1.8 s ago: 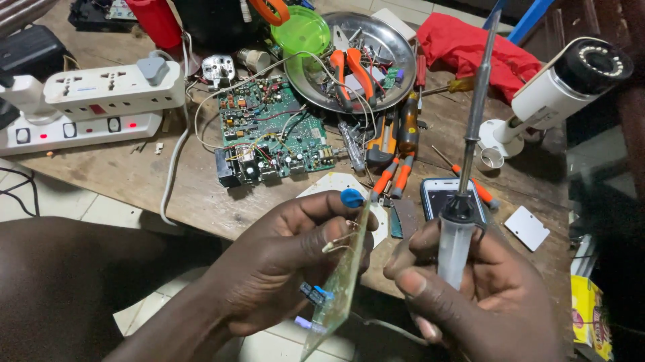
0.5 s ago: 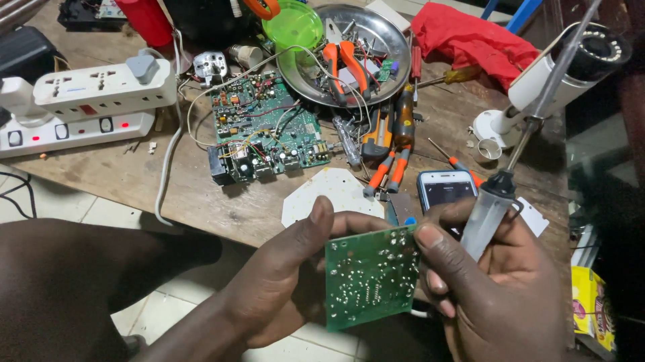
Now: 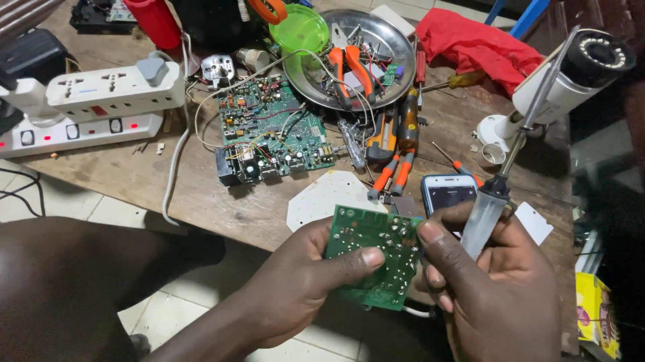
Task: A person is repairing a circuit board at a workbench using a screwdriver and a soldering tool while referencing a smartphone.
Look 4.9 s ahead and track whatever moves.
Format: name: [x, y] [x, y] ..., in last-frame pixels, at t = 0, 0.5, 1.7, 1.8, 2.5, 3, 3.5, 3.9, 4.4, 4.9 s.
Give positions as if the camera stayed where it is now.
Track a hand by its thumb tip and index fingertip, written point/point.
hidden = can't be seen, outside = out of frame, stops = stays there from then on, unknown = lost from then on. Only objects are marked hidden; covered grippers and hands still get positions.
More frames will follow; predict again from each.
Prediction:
small green circuit board: [373, 257] [371, 255] [355, 259] [359, 255] [323, 226] [324, 224] [323, 222] stops
soldering iron with translucent handle: [496, 188] [479, 191] [468, 192] [478, 189] [544, 227] [535, 224] [539, 226] [537, 228] [539, 229] [513, 229]
left hand: [379, 257]/[398, 236] [100, 99]/[94, 57] [343, 230]/[350, 194] [347, 215]/[358, 193] [322, 171]/[336, 162] [321, 170]/[332, 162] [320, 170]/[333, 164] [320, 175]/[333, 173] [322, 182]/[334, 180] [320, 186]/[333, 180]
right hand: [425, 227]/[439, 226] [414, 224]/[432, 226] [405, 229]/[411, 217] [419, 231]/[429, 226] [530, 264]/[562, 299] [519, 265]/[556, 290] [529, 267]/[541, 290] [526, 268]/[544, 299] [526, 269]/[548, 298] [504, 266]/[490, 275]

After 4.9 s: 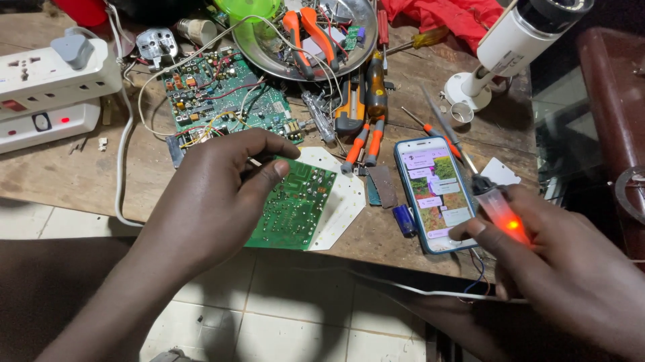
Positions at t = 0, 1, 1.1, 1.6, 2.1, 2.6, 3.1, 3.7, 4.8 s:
soldering iron with translucent handle: [482, 185] [507, 163] [505, 164] [489, 166] [488, 164] [489, 160] [492, 157] [501, 167] [494, 165]
left hand: [284, 164]/[297, 156] [280, 167]/[295, 157] [280, 165]/[293, 154] [278, 166]/[293, 156] [278, 166]/[293, 156] [277, 165]/[292, 155] [276, 164]/[289, 152] [280, 166]/[288, 148] [288, 179]/[288, 147]
right hand: [475, 223]/[463, 233] [472, 212]/[507, 215] [471, 215]/[502, 215] [461, 209]/[498, 217] [460, 211]/[489, 218] [455, 199]/[489, 213] [453, 194]/[493, 208] [470, 221]/[497, 222] [464, 206]/[501, 222]

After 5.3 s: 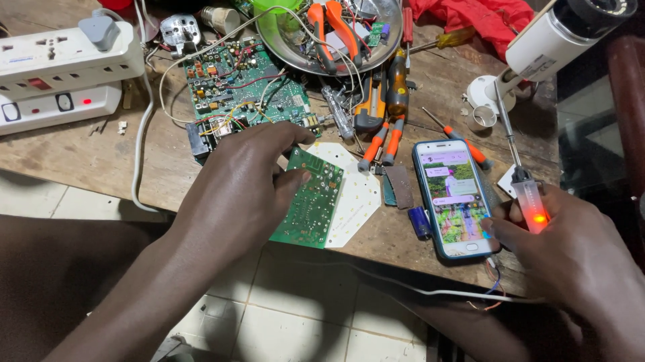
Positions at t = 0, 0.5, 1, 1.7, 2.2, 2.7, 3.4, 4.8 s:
soldering iron with translucent handle: [521, 175] [520, 172] [516, 170] [514, 167] [523, 164] [527, 163] [529, 163] [526, 168]
right hand: [493, 226]/[513, 233] [493, 213]/[516, 231] [476, 200]/[517, 227] [464, 201]/[518, 229] [482, 197]/[520, 221] [488, 191]/[525, 220] [488, 192]/[525, 217] [492, 218]/[498, 247]

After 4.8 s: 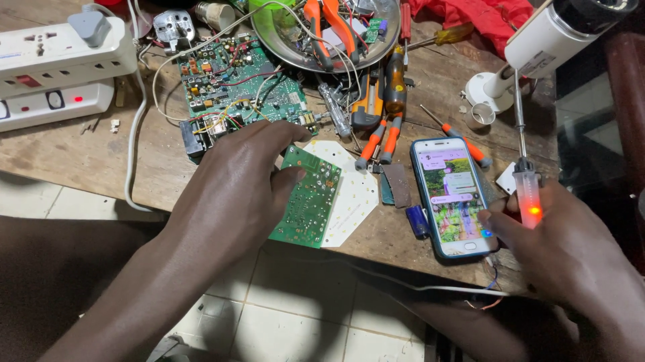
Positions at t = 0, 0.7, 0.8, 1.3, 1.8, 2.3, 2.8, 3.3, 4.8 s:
right hand: [489, 216]/[495, 245] [479, 206]/[509, 219] [479, 206]/[510, 216] [473, 214]/[507, 223] [461, 207]/[508, 225] [486, 224]/[501, 228] [469, 218]/[510, 226] [472, 199]/[509, 228] [484, 200]/[519, 217]

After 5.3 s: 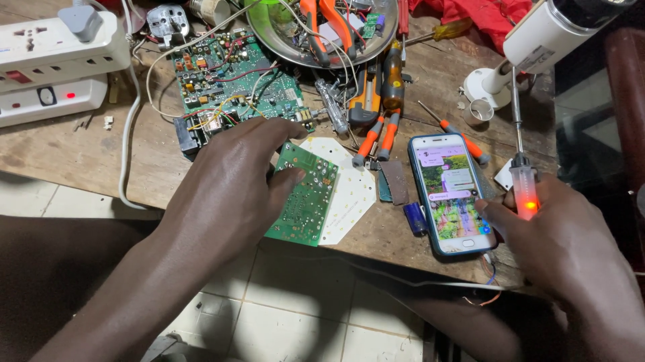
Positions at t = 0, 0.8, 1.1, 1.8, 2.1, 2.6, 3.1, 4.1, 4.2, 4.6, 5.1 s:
soldering iron with translucent handle: [521, 161] [518, 160] [518, 160] [506, 163] [505, 162] [525, 161] [526, 160] [522, 160] [519, 160] [510, 160] [517, 163]
right hand: [484, 202]/[515, 217] [479, 192]/[514, 213] [479, 191]/[514, 212] [455, 205]/[507, 220] [454, 205]/[511, 217] [488, 200]/[517, 212] [490, 200]/[518, 215] [481, 195]/[518, 216] [475, 194]/[515, 215] [459, 195]/[514, 221] [473, 200]/[516, 220]

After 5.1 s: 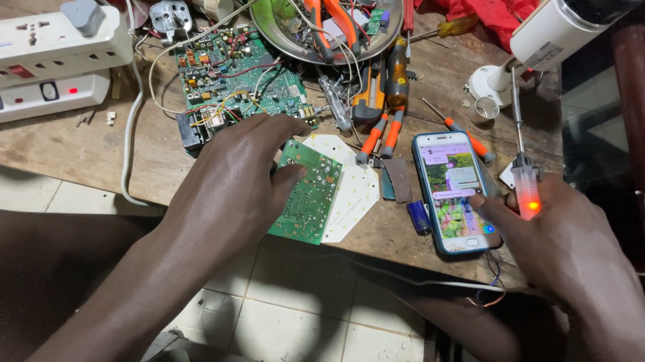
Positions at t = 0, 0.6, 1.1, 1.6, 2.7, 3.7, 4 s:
right hand: [477, 199]/[521, 219] [464, 214]/[507, 221] [462, 214]/[509, 221] [460, 214]/[516, 219] [467, 215]/[511, 218] [478, 220]/[497, 233] [470, 223]/[505, 222]

